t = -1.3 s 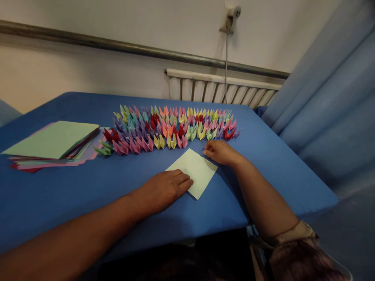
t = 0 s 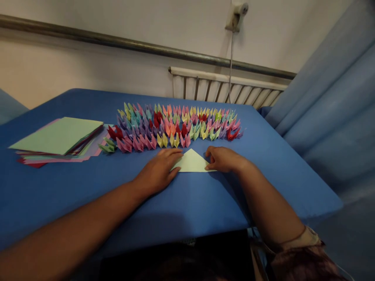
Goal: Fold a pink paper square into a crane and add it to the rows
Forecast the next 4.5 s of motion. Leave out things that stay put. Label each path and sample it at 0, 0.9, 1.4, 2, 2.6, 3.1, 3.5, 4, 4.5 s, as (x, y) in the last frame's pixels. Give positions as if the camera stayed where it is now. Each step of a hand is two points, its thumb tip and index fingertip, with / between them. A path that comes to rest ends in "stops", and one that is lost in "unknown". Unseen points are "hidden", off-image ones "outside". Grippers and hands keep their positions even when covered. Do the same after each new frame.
pale green paper square: (192, 162) (191, 162) (188, 161) (192, 163) (189, 165) (192, 180) (188, 182) (188, 184) (179, 183)
left hand: (180, 168)/(186, 157) (183, 199)/(181, 165) (193, 203)/(195, 169) (180, 172)/(176, 155) (180, 172)/(183, 159) (178, 178)/(176, 185) (172, 174)/(171, 180) (170, 193)/(189, 185) (160, 180)/(168, 179)
right hand: (207, 169)/(206, 158) (199, 162)/(206, 167) (191, 159)/(194, 160) (203, 151)/(204, 151) (192, 163)/(195, 163) (194, 158)/(193, 150) (192, 169)/(188, 158) (202, 166)/(205, 165) (192, 173)/(188, 172)

